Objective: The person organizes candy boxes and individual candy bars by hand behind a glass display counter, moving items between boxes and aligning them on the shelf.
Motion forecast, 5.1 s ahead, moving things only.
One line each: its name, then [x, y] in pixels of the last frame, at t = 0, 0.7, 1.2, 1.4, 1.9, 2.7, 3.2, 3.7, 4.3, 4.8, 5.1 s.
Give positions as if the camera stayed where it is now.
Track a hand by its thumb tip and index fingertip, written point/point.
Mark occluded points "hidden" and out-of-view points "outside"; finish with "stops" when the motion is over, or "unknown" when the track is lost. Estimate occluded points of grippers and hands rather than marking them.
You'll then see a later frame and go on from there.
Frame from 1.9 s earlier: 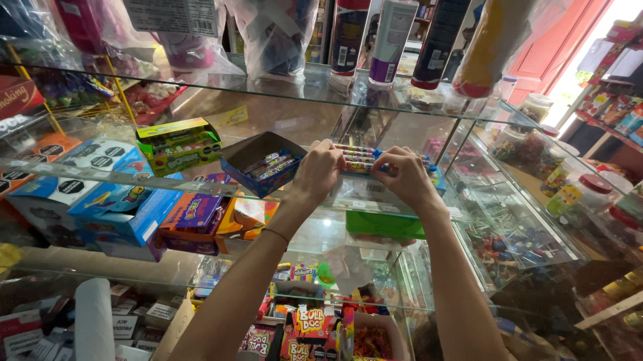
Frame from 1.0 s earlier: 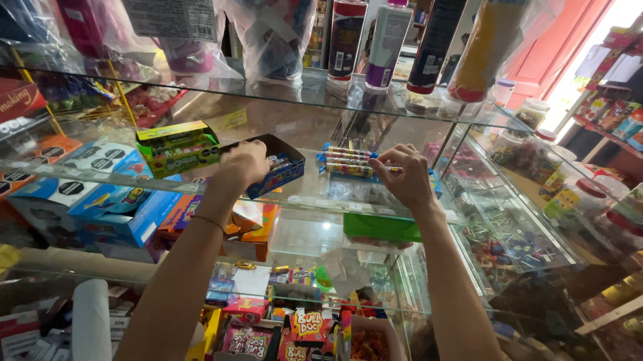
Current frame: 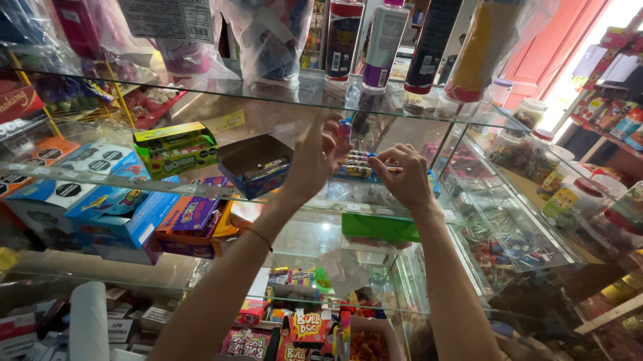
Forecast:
candy roll with blue wrapper ends: [343, 135] [357, 166] [361, 163] [363, 168] [387, 168] [397, 173] [394, 173] [394, 173] [394, 173] hidden hidden
candy roll with blue wrapper ends: hidden hidden hidden hidden hidden hidden hidden [280, 163] [285, 149] [349, 161] [347, 170]
left hand: [351, 143]/[343, 119] [352, 172]/[342, 166] [358, 173]/[351, 156] [358, 170]/[354, 159] [349, 164]/[347, 155] [347, 167]/[347, 156] [326, 153]/[330, 143] [278, 170]/[274, 164] [287, 166]/[281, 159] [353, 164]/[346, 139] [341, 177]/[335, 159]
right hand: [366, 160]/[374, 163] [360, 176]/[364, 156] [368, 170]/[372, 157] [364, 181]/[364, 161] [382, 176]/[381, 168] [389, 174]/[393, 174] [396, 161]/[393, 161] [394, 161]/[389, 162] [394, 161]/[388, 163] [392, 159]/[382, 158] [381, 155]/[379, 159]

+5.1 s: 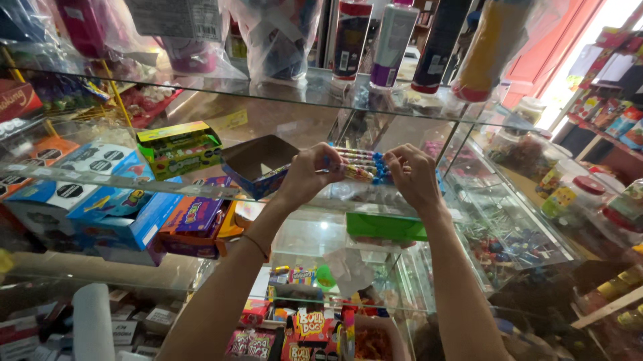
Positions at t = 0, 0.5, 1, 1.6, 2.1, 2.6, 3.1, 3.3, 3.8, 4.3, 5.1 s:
left hand: [347, 177]/[341, 159] [349, 183]/[340, 170] [346, 162]/[338, 159] [343, 164]/[337, 162] [352, 185]/[344, 166] [351, 189]/[350, 173] [345, 180]/[341, 171] [341, 180]/[340, 173] [338, 178]/[341, 166] [293, 154]/[301, 146] [275, 178]/[276, 157]
right hand: [387, 155]/[385, 159] [359, 184]/[362, 171] [358, 183]/[360, 168] [357, 188]/[359, 175] [363, 171]/[370, 166] [345, 173]/[355, 170] [360, 176]/[366, 165] [355, 179]/[363, 169] [357, 182]/[358, 171] [376, 154]/[378, 159] [355, 173]/[361, 169]

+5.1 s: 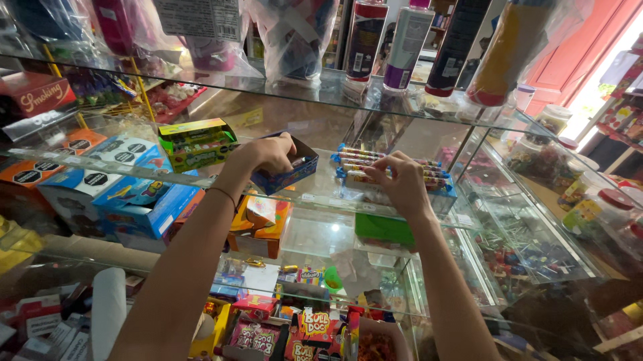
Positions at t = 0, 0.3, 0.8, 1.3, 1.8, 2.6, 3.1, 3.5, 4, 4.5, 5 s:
open blue cardboard candy box: [281, 168] [282, 167] [269, 159] [269, 159] [269, 159] [269, 159] [269, 159] [269, 159] [269, 159] [285, 165] [282, 164]
candy roll with blue wrapper ends: [297, 161] [297, 152] [350, 142] [360, 158] [363, 157] [370, 161] [416, 185] [415, 183] [428, 188] stops
left hand: [288, 175]/[289, 154] [289, 165]/[296, 144] [361, 155]/[350, 121] [361, 160]/[345, 143] [352, 146]/[347, 153] [359, 153]/[354, 148] [347, 144]/[351, 151] [346, 145]/[350, 153] [346, 146]/[349, 149] [294, 166]/[295, 159] [291, 166]/[283, 152]
right hand: [365, 172]/[371, 169] [369, 166]/[375, 167] [373, 158]/[377, 167] [360, 173]/[368, 158] [379, 156]/[379, 152] [375, 169]/[377, 155] [421, 195]/[421, 184] [419, 191]/[418, 178] [394, 148]/[396, 150] [391, 150]/[392, 152] [392, 149]/[390, 151]

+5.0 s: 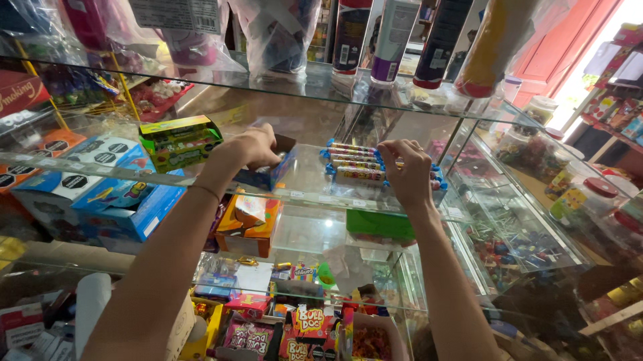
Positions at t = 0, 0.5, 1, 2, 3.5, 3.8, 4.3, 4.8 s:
open blue cardboard candy box: [269, 162] [271, 165] [256, 157] [256, 157] [256, 157] [256, 157] [256, 157] [263, 154]
candy roll with blue wrapper ends: hidden [292, 137] [362, 154] [355, 161] [357, 173] [349, 173] stops
crumpled white paper tissue: [349, 268] [349, 268] [349, 268] [349, 268] [349, 268] [349, 268] [349, 268] [338, 276]
left hand: [279, 164]/[271, 150] [267, 152]/[282, 141] [356, 175]/[361, 152] [345, 172]/[342, 156] [352, 181]/[344, 164] [308, 191]/[309, 184] [244, 172]/[243, 163] [240, 147]/[233, 128]
right hand: [381, 145]/[379, 147] [380, 147]/[380, 150] [360, 164]/[368, 145] [365, 162]/[373, 150] [375, 154]/[381, 161] [382, 188]/[383, 200] [342, 288]/[335, 282] [339, 283]/[331, 286]

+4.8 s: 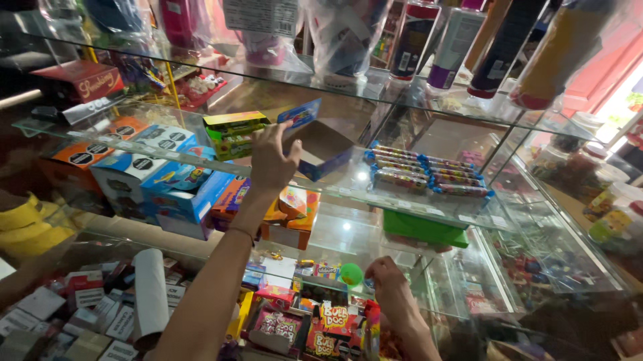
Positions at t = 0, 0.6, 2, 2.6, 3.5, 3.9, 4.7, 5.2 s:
open blue cardboard candy box: [316, 148] [311, 150] [313, 154] [315, 152] [314, 153] [314, 152] [324, 151] [349, 150]
crumpled white paper tissue: [375, 271] [322, 139] [315, 144] [330, 151] [364, 129] [380, 252] [392, 263] [392, 263]
left hand: [298, 141]/[292, 123] [299, 152]/[291, 124] [318, 161]/[294, 125] [317, 160]/[290, 124] [315, 153]/[286, 121] [303, 143]/[285, 126] [304, 141]/[282, 126] [309, 148]/[294, 141]
right hand: [375, 278]/[367, 280] [332, 142]/[327, 140] [318, 150]/[313, 143] [338, 166]/[334, 161] [365, 154]/[365, 143] [383, 264]/[379, 267] [436, 148]/[440, 148] [424, 156]/[426, 153]

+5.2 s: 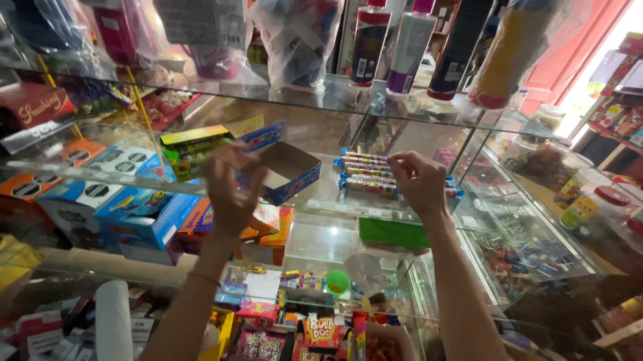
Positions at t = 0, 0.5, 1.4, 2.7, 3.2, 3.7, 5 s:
candy roll with blue wrapper ends: [370, 178] [371, 180] [365, 170] [368, 165] [303, 137] [279, 155] [260, 157]
left hand: [268, 164]/[251, 157] [364, 197]/[362, 182] [354, 177]/[346, 164] [365, 178]/[354, 163] [292, 148]/[284, 144] [267, 153]/[262, 149] [369, 193]/[366, 177]
right hand: [390, 162]/[392, 159] [380, 168]/[385, 171] [375, 178]/[377, 162] [378, 170]/[380, 156] [383, 166]/[386, 146] [382, 167]/[382, 155] [382, 165]/[390, 172]

